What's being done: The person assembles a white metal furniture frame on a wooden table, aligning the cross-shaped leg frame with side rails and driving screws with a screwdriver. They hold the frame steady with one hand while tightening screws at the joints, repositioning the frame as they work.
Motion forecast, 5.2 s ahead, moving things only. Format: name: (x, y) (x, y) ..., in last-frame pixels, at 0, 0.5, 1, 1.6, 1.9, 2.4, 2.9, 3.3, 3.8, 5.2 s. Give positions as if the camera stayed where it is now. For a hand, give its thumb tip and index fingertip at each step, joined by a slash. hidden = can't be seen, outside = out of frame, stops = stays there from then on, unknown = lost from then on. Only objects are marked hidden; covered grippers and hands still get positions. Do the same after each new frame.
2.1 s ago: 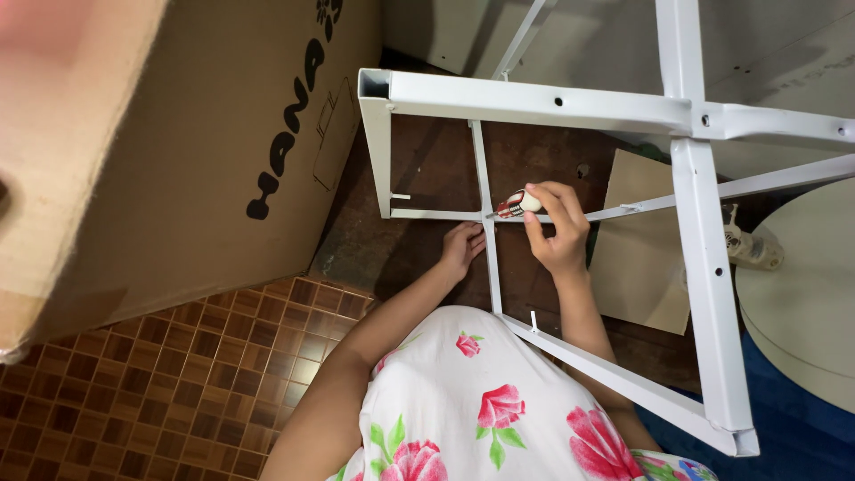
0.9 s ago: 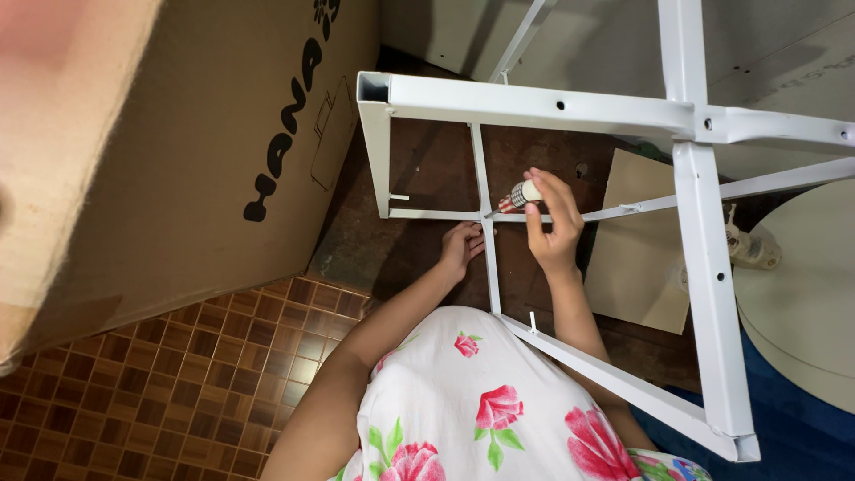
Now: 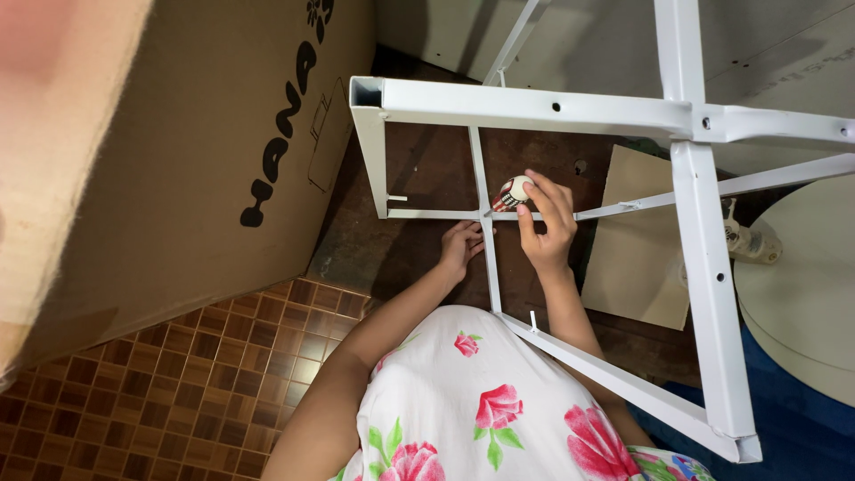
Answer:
red and white screwdriver: (512, 196) (512, 201) (514, 202) (515, 201) (511, 203) (514, 202) (513, 202) (512, 203) (512, 204) (529, 207)
white metal cross-shaped leg frame: (695, 124) (694, 124) (690, 127) (691, 135) (689, 137) (689, 142) (687, 142) (686, 136) (676, 129) (641, 123)
right hand: (522, 204)/(527, 186) (514, 205)/(526, 189) (520, 207)/(527, 192) (527, 207)/(529, 191) (520, 210)/(523, 192) (524, 208)/(526, 190) (524, 211)/(529, 191) (523, 211)/(532, 193) (518, 210)/(529, 186) (534, 211)/(539, 200)

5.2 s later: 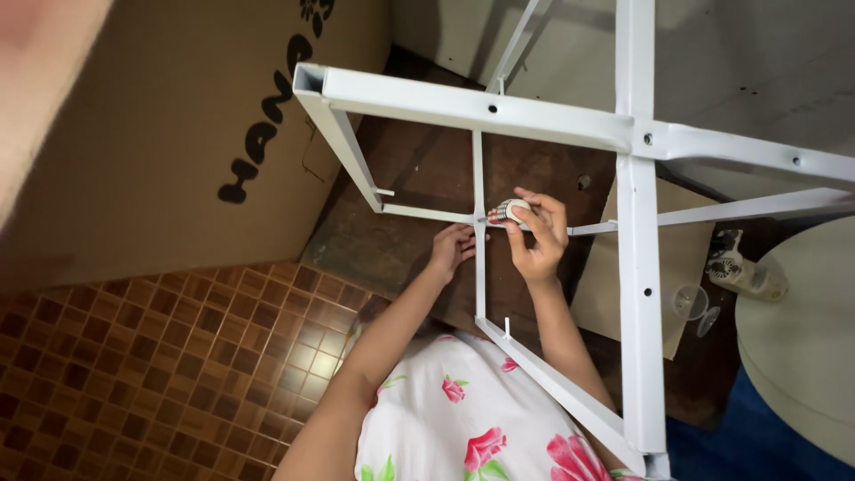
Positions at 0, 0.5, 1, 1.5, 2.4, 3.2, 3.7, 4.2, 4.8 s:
white metal cross-shaped leg frame: (639, 139) (630, 86) (635, 69) (633, 73) (641, 59) stops

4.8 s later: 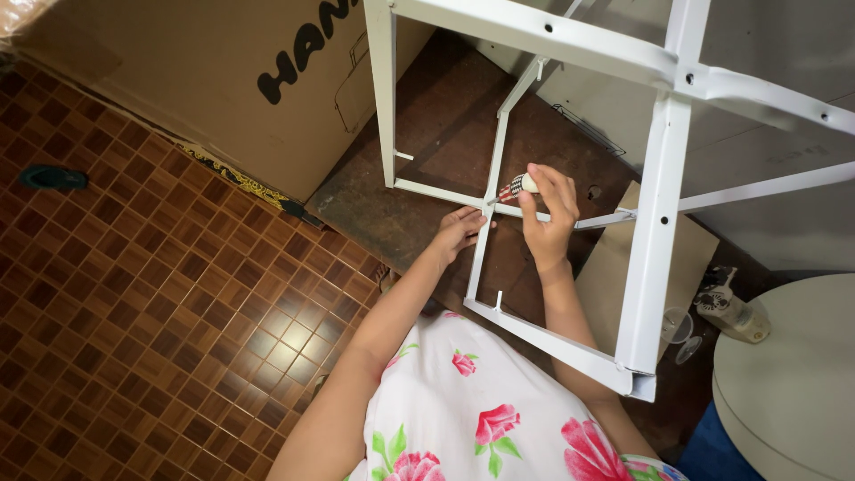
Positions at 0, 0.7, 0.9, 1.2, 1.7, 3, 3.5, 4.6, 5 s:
red and white screwdriver: (514, 188) (513, 183) (512, 182) (512, 181) (511, 183) (515, 184) (513, 181) (517, 187) (554, 209)
right hand: (527, 191)/(530, 166) (527, 188)/(530, 169) (524, 189)/(530, 171) (533, 186)/(531, 168) (522, 189)/(532, 169) (529, 188)/(536, 168) (524, 186)/(536, 164) (505, 188)/(537, 181) (557, 218)/(582, 208)

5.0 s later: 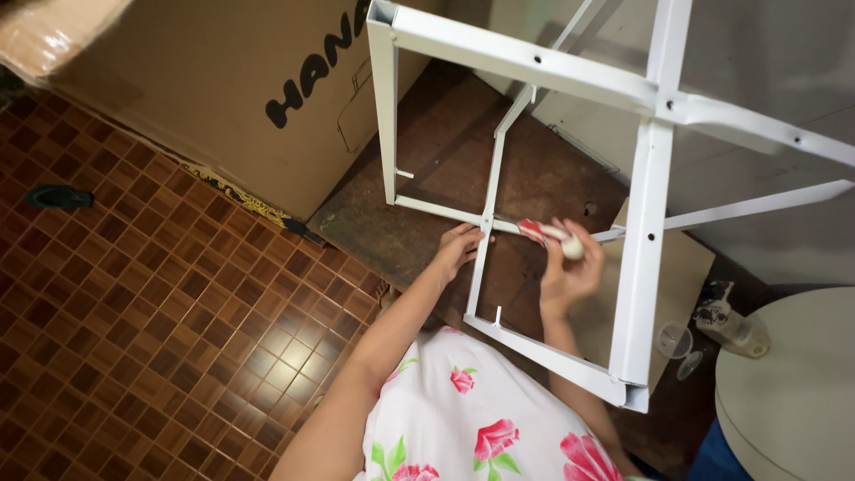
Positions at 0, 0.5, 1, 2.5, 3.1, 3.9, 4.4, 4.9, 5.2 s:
red and white screwdriver: (545, 234) (549, 294) (548, 304) (540, 309) (531, 314) (539, 312) stops
white metal cross-shaped leg frame: (661, 106) (634, 116) (610, 127) (608, 111) (586, 135) (588, 142) (605, 117) (588, 136) (582, 141)
left hand: (480, 233)/(485, 225) (485, 222)/(480, 227) (486, 225)/(481, 230) (386, 202)/(383, 180) (362, 195)/(354, 172) (560, 338)/(621, 260) (582, 285)/(606, 264) (572, 267)/(586, 249) (587, 245)/(596, 248)
right hand: (552, 238)/(576, 229) (579, 302)/(588, 292) (586, 298)/(593, 287) (509, 337)/(508, 327) (505, 336)/(500, 322) (550, 267)/(572, 254) (575, 138)/(616, 131) (564, 152)/(613, 130) (571, 152)/(607, 127)

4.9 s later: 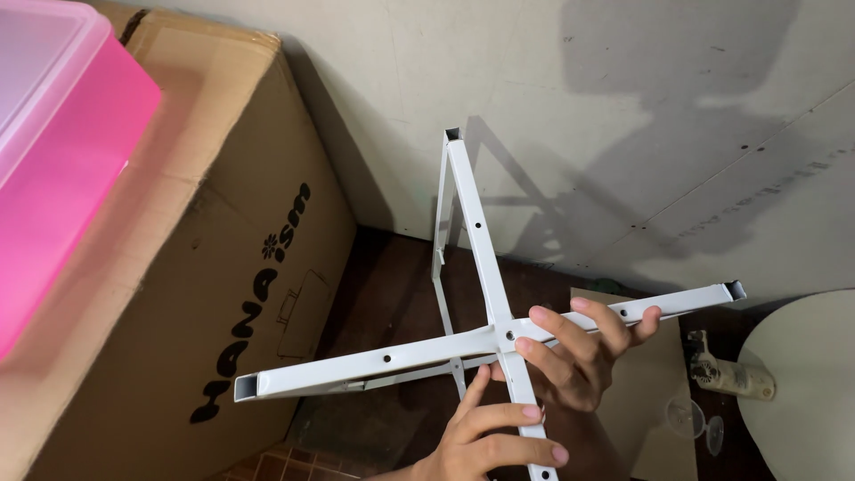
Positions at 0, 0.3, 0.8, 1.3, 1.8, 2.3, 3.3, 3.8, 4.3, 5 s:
white metal cross-shaped leg frame: (506, 335) (504, 339) (508, 337) (511, 332) (519, 323) (518, 337) (521, 346) (525, 346) stops
small silver screw: hidden hidden hidden hidden hidden hidden hidden (642, 391) (552, 343) hidden
left hand: (548, 471)/(552, 452) (554, 432)/(562, 436) (549, 455)/(565, 453) (556, 468)/(518, 361) (564, 440)/(520, 350) (577, 442)/(516, 363) (571, 469)/(528, 371) outside/(540, 381) outside/(537, 372) (574, 480)/(540, 369)
right hand: (490, 370)/(521, 337) (494, 371)/(516, 338) (497, 366)/(516, 335) (512, 367)/(522, 338) (590, 370)/(614, 351) (716, 423)/(726, 418) (687, 377)/(686, 374) (651, 377)/(675, 380) (564, 350)/(573, 334) (561, 402)/(556, 363)

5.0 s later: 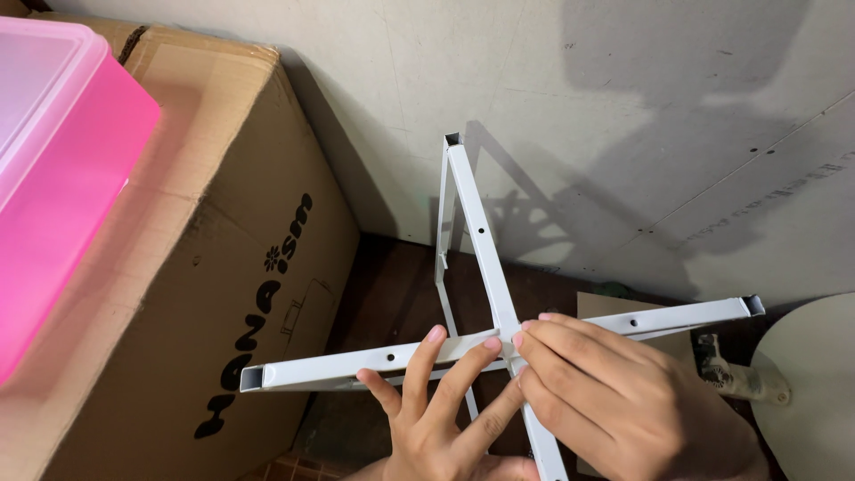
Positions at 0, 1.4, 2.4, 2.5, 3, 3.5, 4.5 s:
white metal cross-shaped leg frame: (512, 341) (499, 346) (508, 355) (513, 351) (516, 352) (521, 353) (524, 358)
left hand: (553, 478)/(522, 367) (556, 472)/(521, 381) (549, 458)/(523, 392) (533, 418)/(510, 369) (524, 385)/(516, 355) (541, 385)/(510, 351) (536, 359)/(520, 339)
right hand: (537, 400)/(533, 361) (528, 375)/(511, 371) (563, 375)/(530, 354) (571, 383)/(548, 360) outside/(570, 416) outside outside

